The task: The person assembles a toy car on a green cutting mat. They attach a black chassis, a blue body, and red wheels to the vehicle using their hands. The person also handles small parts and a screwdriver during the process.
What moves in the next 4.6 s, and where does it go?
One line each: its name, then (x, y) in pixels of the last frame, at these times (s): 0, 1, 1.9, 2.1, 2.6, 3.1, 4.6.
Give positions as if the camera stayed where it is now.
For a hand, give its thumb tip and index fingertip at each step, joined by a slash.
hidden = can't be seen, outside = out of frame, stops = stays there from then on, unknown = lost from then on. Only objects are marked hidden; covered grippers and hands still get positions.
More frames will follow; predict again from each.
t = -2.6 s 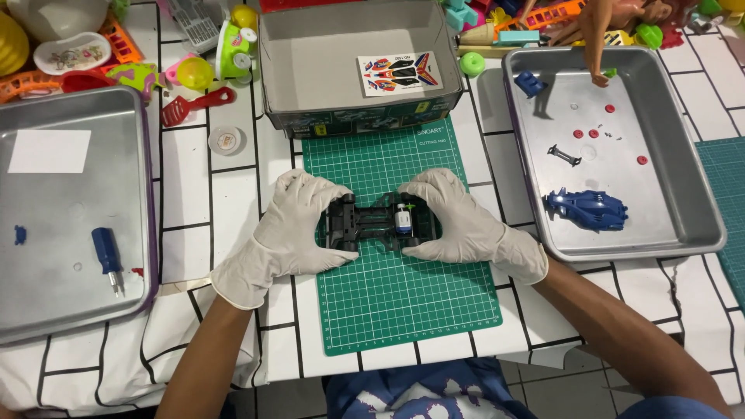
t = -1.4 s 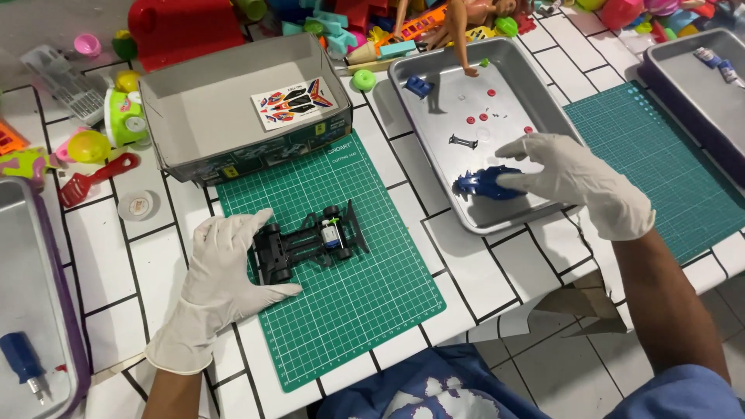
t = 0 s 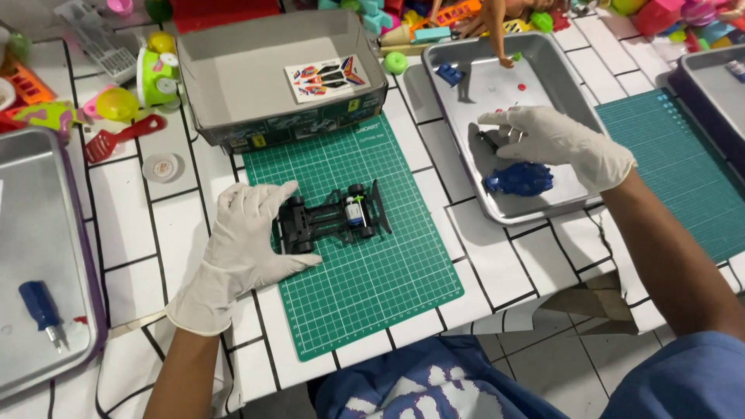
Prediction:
black toy car chassis: (331, 218) (329, 220) (323, 222) (324, 222) (317, 228) (323, 224) (337, 219)
black plastic retaining bar: (489, 141) (471, 119) hidden hidden hidden hidden hidden
blue car body shell: (519, 179) (519, 179) (519, 179) (519, 179) (519, 179) (519, 179) (507, 142)
left hand: (319, 262)/(294, 178) (321, 259)/(289, 189) (319, 217)/(273, 200) (324, 239)/(289, 201) (324, 245)/(288, 197) (329, 259)/(288, 190) (313, 265)/(291, 184)
right hand: (497, 150)/(493, 132) (460, 142)/(471, 99) (333, 231)/(320, 201) (334, 237)/(317, 204) (328, 242)/(316, 210) (333, 248)/(311, 197) (517, 165)/(516, 131)

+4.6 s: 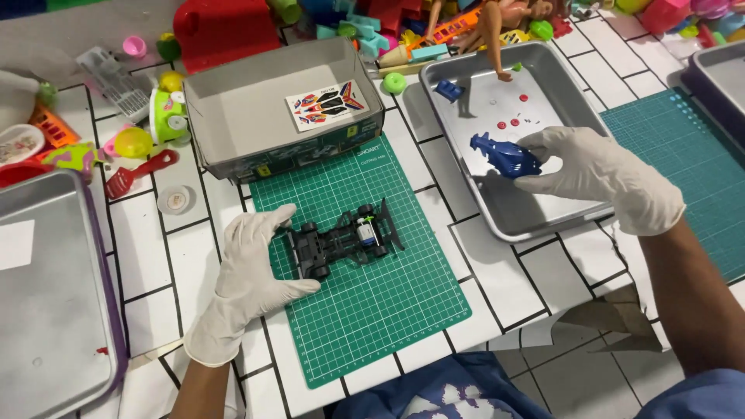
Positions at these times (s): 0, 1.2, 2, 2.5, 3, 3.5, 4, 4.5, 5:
blue car body shell: (508, 156) (315, 225) (285, 249) (287, 260) (275, 207) (280, 202) (307, 223) (332, 248) (357, 268)
blue rear spoiler: (448, 90) (448, 90) (454, 80) (496, 95) (542, 77) (384, 202) (376, 206) (375, 241) (383, 265)
left hand: (320, 288)/(295, 209) (288, 242)/(291, 248) (231, 225)/(254, 221) (294, 259)/(273, 234) (251, 189)/(243, 182) (261, 212)/(254, 200) (298, 234)/(297, 210) (340, 286)/(340, 243) (368, 282)/(358, 263)
right hand: (519, 179)/(517, 144) (346, 245)/(312, 183) (466, 86)/(457, 83) (499, 96)/(497, 96) (551, 77)/(538, 61) (394, 218)/(351, 185) (373, 209)/(363, 198) (371, 245)/(364, 233) (380, 271)/(386, 255)

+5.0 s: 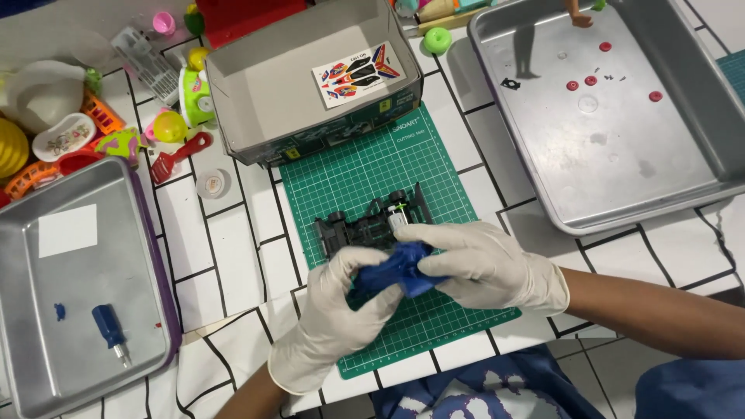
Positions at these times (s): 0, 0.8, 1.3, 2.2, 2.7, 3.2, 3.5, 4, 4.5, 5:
blue car body shell: (390, 271) (381, 270) (395, 291) (395, 304) (396, 313) (392, 323) (397, 323) (394, 301) (400, 291) (397, 211)
blue rear spoiler: (419, 270) (402, 297) (409, 314) (404, 333) (403, 341) (403, 339) (409, 341) (408, 342) (417, 334) (449, 180)
left hand: (401, 289)/(390, 265) (387, 300)/(393, 284) (389, 302)/(404, 295) (400, 327)/(400, 312) (392, 351)/(396, 312) (388, 358)/(389, 325) (399, 347)/(391, 326) (391, 357)/(398, 308) (396, 347)/(400, 308) (378, 260)/(334, 221)
right hand: (416, 272)/(422, 261) (419, 288)/(443, 308) (438, 315)/(420, 297) (429, 331)/(418, 323) (445, 324)/(423, 315) (410, 339)/(385, 302) (412, 335)/(392, 296) (429, 348)/(401, 300) (438, 318)/(398, 299) (449, 197)/(449, 165)

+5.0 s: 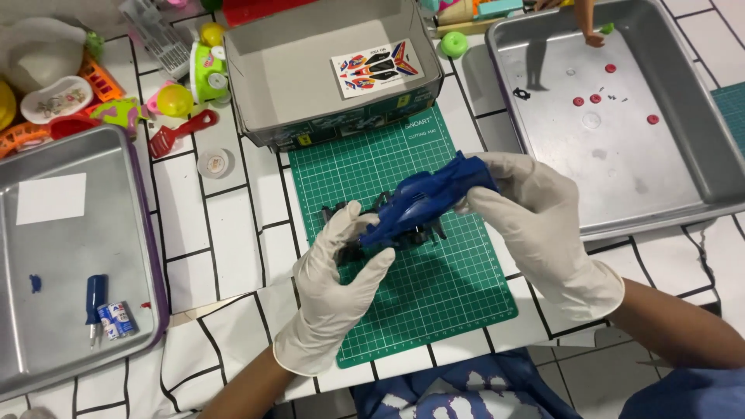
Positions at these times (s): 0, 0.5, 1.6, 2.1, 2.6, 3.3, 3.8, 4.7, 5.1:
black toy car chassis: (384, 226) (384, 226) (377, 229) (374, 232) (381, 232) (369, 202) (373, 204) (386, 209) (384, 210)
blue car body shell: (417, 203) (399, 209) (375, 221) (373, 225) (379, 226) (377, 217) (384, 211) (392, 209) (389, 207)
blue rear spoiler: (475, 175) (452, 197) (418, 212) (416, 218) (423, 205) (424, 198) (429, 187) (431, 182) (426, 181)
left hand: (391, 250)/(353, 207) (371, 232)/(365, 201) (362, 276)/(334, 193) (359, 281)/(330, 199) (364, 266)/(337, 204) (339, 237)/(313, 196) (347, 249)/(302, 193) (356, 249)/(339, 197) (353, 247)/(336, 200)
right hand: (471, 192)/(471, 162) (435, 229)/(435, 163) (406, 229)/(390, 194) (405, 228)/(390, 198) (396, 223)/(423, 195) (396, 214)/(412, 169) (407, 196)/(411, 172) (417, 181)/(439, 185) (414, 177)/(422, 190)

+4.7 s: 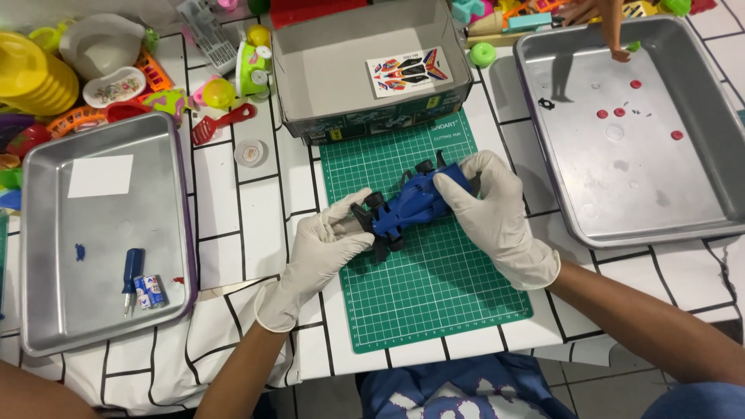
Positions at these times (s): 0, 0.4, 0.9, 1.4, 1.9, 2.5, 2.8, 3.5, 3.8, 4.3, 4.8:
black toy car chassis: (410, 204) (407, 206) (402, 207) (397, 223) (392, 197) (409, 247) (389, 258) (396, 262) (395, 261) (391, 257) (398, 251)
blue car body shell: (416, 204) (412, 203) (409, 202) (402, 217) (396, 206) (407, 270) (394, 279) stops
blue rear spoiler: (455, 180) (450, 180) (443, 180) (426, 189) (419, 188) (411, 282) (398, 291) (403, 291) (410, 288) (405, 283) hidden
left hand: (378, 240)/(365, 189) (374, 239)/(361, 193) (379, 235)/(366, 187) (387, 243)/(373, 206) (377, 237)/(359, 190) (392, 256)/(364, 196) (381, 253)/(396, 221) (392, 259)/(398, 236) (392, 238)/(400, 222) (407, 272)/(409, 247) (398, 240)/(402, 233)
right hand: (441, 179)/(462, 183) (438, 175)/(445, 188) (443, 173)/(444, 187) (429, 183)/(431, 187) (425, 209)/(434, 152) (413, 251)/(408, 217) (419, 258)/(389, 218) (423, 267)/(400, 216) (394, 279)/(390, 213) (393, 203)/(368, 242) (403, 262)/(391, 225)

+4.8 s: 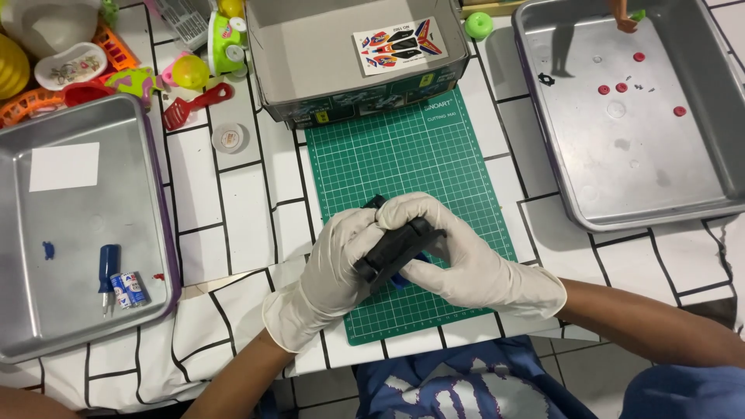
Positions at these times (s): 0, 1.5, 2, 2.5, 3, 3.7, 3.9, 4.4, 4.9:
black toy car chassis: (396, 248) (420, 202) (417, 207) (416, 215) (408, 215) (362, 203) (350, 195) (365, 197) (365, 194)
blue car body shell: (398, 278) (412, 224) (408, 232) (415, 238) (408, 237) (372, 217) (361, 210) (376, 214) (377, 214)
blue rear spoiler: hidden hidden hidden (421, 244) (413, 244) (381, 226) (372, 217) (381, 221) (383, 218)
small black body clip: (546, 79) (546, 79) (546, 79) (546, 79) (546, 79) (542, 77) (542, 73) (389, 200) hidden
left hand: (396, 237)/(399, 228) (442, 229)/(418, 184) (440, 232)/(411, 189) (420, 226)/(406, 194) (406, 221)/(401, 192) (378, 210)/(359, 185) (367, 201)/(344, 184) (370, 205)/(351, 189) (366, 196)/(348, 180)
right hand: (401, 260)/(388, 221) (429, 212)/(422, 175) (427, 218)/(417, 181) (424, 224)/(413, 188) (420, 223)/(404, 181) (543, 85)/(547, 74) (545, 81)/(545, 74) (397, 211)/(396, 200) (393, 196)/(373, 190)

